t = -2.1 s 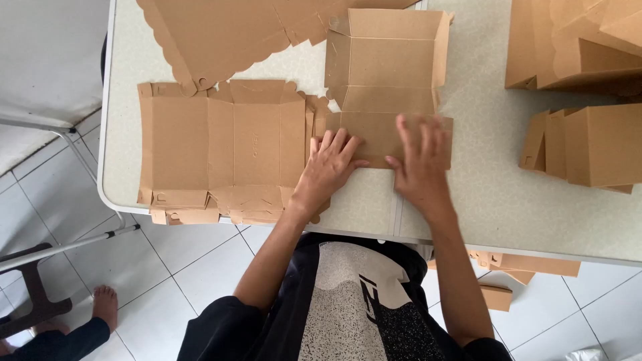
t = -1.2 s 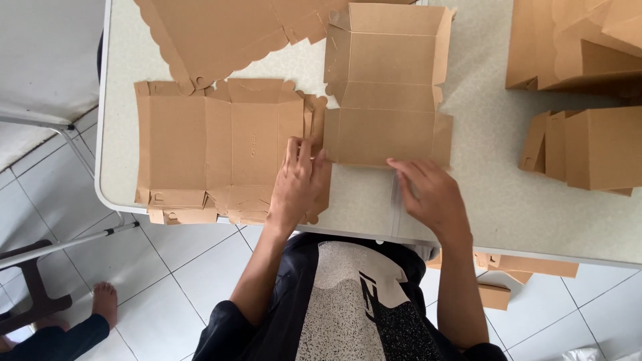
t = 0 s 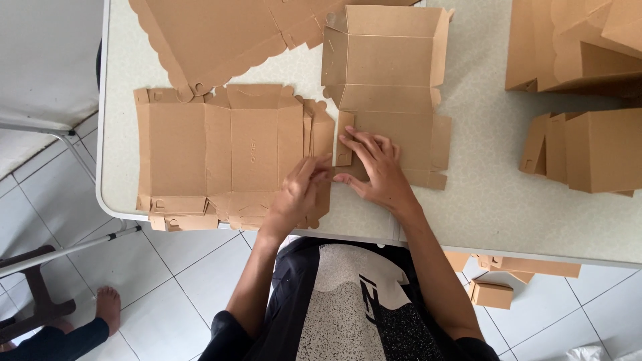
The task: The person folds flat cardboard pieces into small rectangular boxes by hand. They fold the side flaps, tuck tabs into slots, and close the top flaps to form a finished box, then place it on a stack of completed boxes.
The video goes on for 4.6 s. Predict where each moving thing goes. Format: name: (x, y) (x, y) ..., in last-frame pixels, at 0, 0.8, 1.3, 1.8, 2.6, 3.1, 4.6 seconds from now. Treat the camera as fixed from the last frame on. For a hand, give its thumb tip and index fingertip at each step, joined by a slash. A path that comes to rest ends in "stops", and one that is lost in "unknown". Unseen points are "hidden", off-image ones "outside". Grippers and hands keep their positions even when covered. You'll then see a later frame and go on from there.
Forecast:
brown cardboard box blank: (387, 96) (397, 101) (393, 100) (403, 104) (396, 115) (397, 110) (393, 144)
left hand: (321, 173)/(332, 161) (344, 135)/(352, 108) (338, 180)/(343, 151) (338, 152)/(359, 119) (362, 177)/(349, 156) (363, 167)/(360, 146) (359, 152)/(364, 134)
right hand: (334, 179)/(339, 138) (345, 175)/(350, 128) (345, 178)/(350, 127) (351, 185)/(357, 134) (331, 136)/(347, 99) (366, 130)/(366, 114) (359, 151)/(350, 121)

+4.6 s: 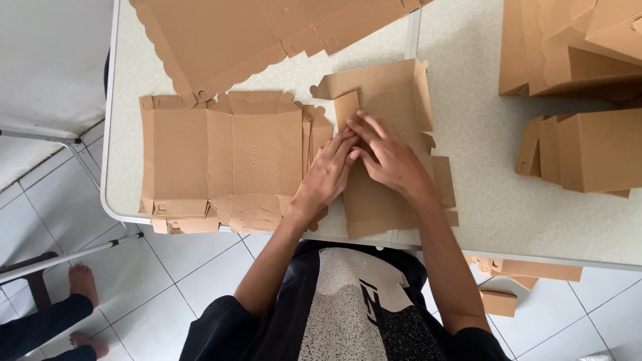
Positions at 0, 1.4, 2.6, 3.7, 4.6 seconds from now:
brown cardboard box blank: (389, 146) (388, 149) (382, 152) (381, 164) (395, 167)
left hand: (356, 155)/(362, 137) (346, 130)/(340, 102) (348, 118)/(340, 94) (333, 93)/(352, 97) (379, 142)/(370, 115)
right hand: (356, 153)/(347, 124) (365, 134)/(348, 101) (365, 125)/(343, 92) (435, 101)/(427, 98) (395, 124)/(395, 101)

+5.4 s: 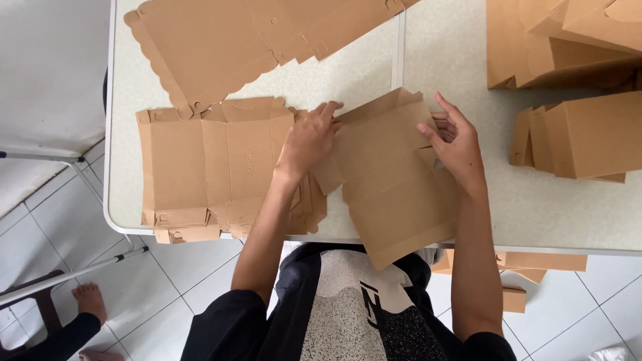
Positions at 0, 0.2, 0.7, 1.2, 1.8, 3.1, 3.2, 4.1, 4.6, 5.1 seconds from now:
brown cardboard box blank: (391, 174) (386, 174) (369, 187) (358, 148) (365, 200) (363, 204) stops
left hand: (339, 124)/(340, 113) (334, 119)/(343, 112) (384, 143)/(372, 130) (377, 120)/(383, 111) (382, 161)/(378, 171) (378, 158)/(375, 166) (375, 156)/(372, 165) (372, 151)/(368, 161) (368, 151)/(374, 155) (370, 154)/(374, 160)
right hand: (419, 124)/(437, 92) (414, 123)/(421, 101) (390, 135)/(390, 121) (397, 159)/(396, 129) (399, 165)/(414, 96) (407, 144)/(395, 142) (409, 147)/(396, 149) (403, 138)/(384, 131) (405, 128)/(397, 145) (402, 144)/(403, 146)

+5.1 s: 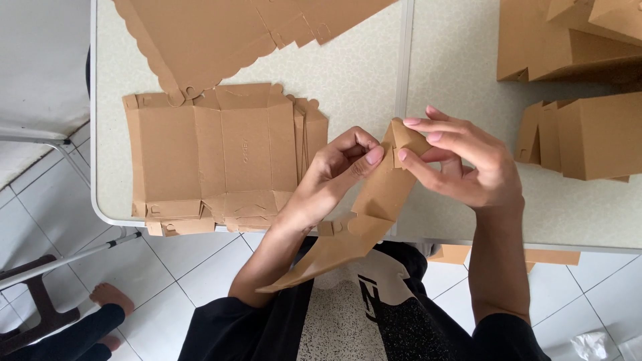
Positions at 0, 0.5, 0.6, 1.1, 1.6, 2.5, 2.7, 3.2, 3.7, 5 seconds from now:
brown cardboard box blank: (366, 209) (375, 205) (368, 196) (352, 131) (400, 164) (369, 114) (386, 118) (374, 98) (358, 107) (352, 96)
left hand: (377, 153)/(381, 159) (383, 147)/(372, 128) (378, 137)/(372, 122) (413, 177)/(437, 145) (350, 150)/(316, 75) (281, 136)/(291, 121) (292, 150)/(285, 112) (352, 163)/(349, 160) (375, 161)/(381, 155) (374, 163)/(362, 162)
right hand: (412, 144)/(414, 146) (418, 228)/(400, 138) (388, 246)/(397, 126) (457, 190)/(448, 132) (490, 141)/(486, 105) (345, 158)/(333, 149) (379, 151)/(364, 155) (377, 144)/(371, 124) (383, 189)/(397, 193) (366, 196)/(393, 150)

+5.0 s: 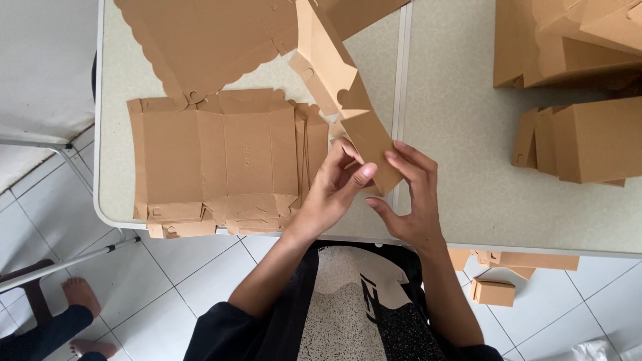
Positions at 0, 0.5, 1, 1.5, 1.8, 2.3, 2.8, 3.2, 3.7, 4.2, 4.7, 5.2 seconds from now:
brown cardboard box blank: (351, 100) (389, 103) (428, 127) (414, 121) (395, 126) (348, 94) (367, 101) (375, 93) (381, 84) (378, 86) (374, 86) (372, 86)
left hand: (372, 166)/(361, 165) (356, 159)/(374, 149) (314, 149)/(329, 126) (321, 143)/(337, 129) (322, 151)/(313, 120) (315, 145)/(281, 106) (355, 178)/(340, 146) (390, 186)/(389, 171) (398, 171)/(398, 161) (386, 169)/(393, 153) (385, 172)/(381, 170) (388, 174)/(387, 174)
right hand: (365, 198)/(391, 153) (426, 160)/(462, 124) (499, 141)/(479, 108) (483, 136)/(451, 113) (504, 137)/(467, 108) (439, 135)/(446, 106) (422, 147)/(433, 119) (394, 164)/(411, 144) (407, 162)/(405, 153) (408, 149)/(405, 157) (397, 164)/(400, 168) (401, 164)/(408, 169)

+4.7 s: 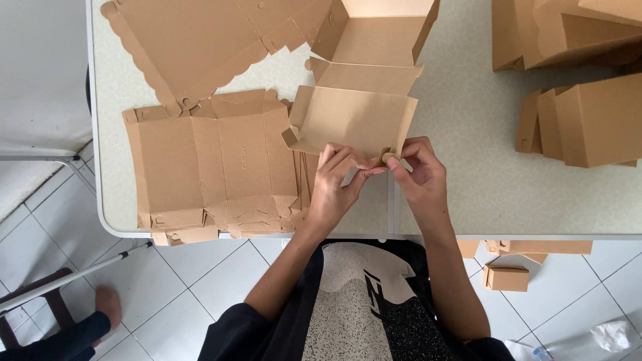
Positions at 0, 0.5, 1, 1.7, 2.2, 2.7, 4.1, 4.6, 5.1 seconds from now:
brown cardboard box blank: (363, 80) (361, 81) (358, 85) (359, 82) (362, 84) (367, 83) (367, 98) (365, 105) (369, 113)
left hand: (380, 168)/(375, 167) (384, 171)/(382, 170) (376, 169)/(375, 156) (375, 166)/(370, 157) (387, 170)/(381, 164) (388, 192)/(396, 154) (417, 153)/(426, 139) (414, 158)/(423, 145) (413, 162)/(418, 157)
right hand: (393, 159)/(396, 163) (396, 159)/(404, 163) (385, 163)/(400, 153) (365, 187)/(379, 149) (384, 186)/(384, 156) (433, 144)/(446, 133) (436, 152)/(433, 152) (431, 157)/(429, 159) (433, 158)/(433, 167)

